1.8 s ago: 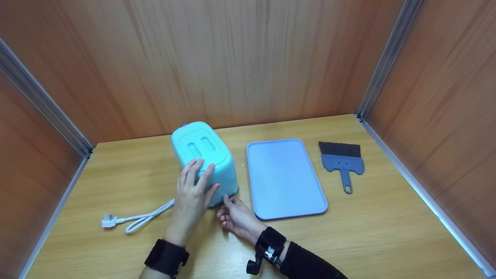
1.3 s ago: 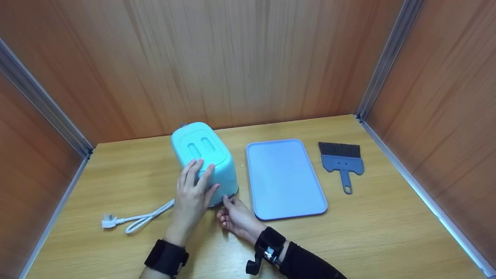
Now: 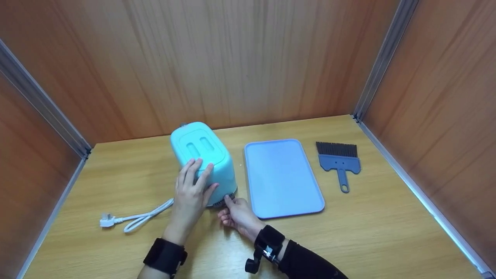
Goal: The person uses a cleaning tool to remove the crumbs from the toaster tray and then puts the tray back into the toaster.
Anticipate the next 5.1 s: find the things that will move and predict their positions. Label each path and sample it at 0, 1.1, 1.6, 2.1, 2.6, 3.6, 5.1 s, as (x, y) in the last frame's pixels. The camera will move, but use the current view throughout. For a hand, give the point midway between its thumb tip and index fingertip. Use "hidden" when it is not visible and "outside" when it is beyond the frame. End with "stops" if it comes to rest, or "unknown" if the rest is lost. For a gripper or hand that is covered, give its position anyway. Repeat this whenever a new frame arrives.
metal crumb tray with gray handle: (222, 202) (225, 207) (227, 207) (228, 208) (229, 209) (232, 213) (236, 215)
right hand: (219, 201) (221, 208) (223, 208) (227, 211) (231, 214) (237, 218) (244, 224)

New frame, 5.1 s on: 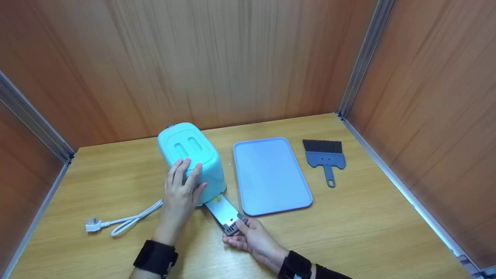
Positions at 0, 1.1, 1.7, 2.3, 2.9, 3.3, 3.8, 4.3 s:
metal crumb tray with gray handle: (226, 214) (229, 216) (233, 218) (237, 221) (246, 216) (251, 204) (256, 191) (257, 184)
left hand: (201, 175) (201, 175) (201, 175) (202, 175) (201, 174) (202, 174) (218, 182) (234, 190)
right hand: (234, 222) (238, 228) (246, 231) (250, 237) (259, 231) (263, 219) (266, 208) (263, 201)

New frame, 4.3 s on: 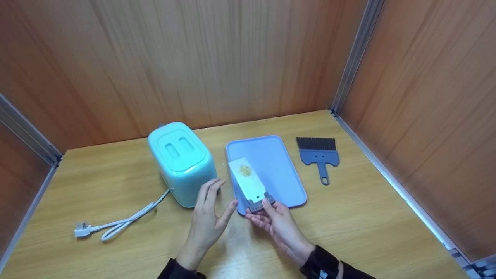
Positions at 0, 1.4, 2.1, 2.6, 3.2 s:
metal crumb tray with gray handle: (250, 184) (247, 173) (247, 174) (248, 179) (245, 182)
left hand: (227, 190) (247, 188) (240, 186) (239, 190) (234, 192)
right hand: (257, 201) (249, 195) (241, 199) (237, 215) (272, 195)

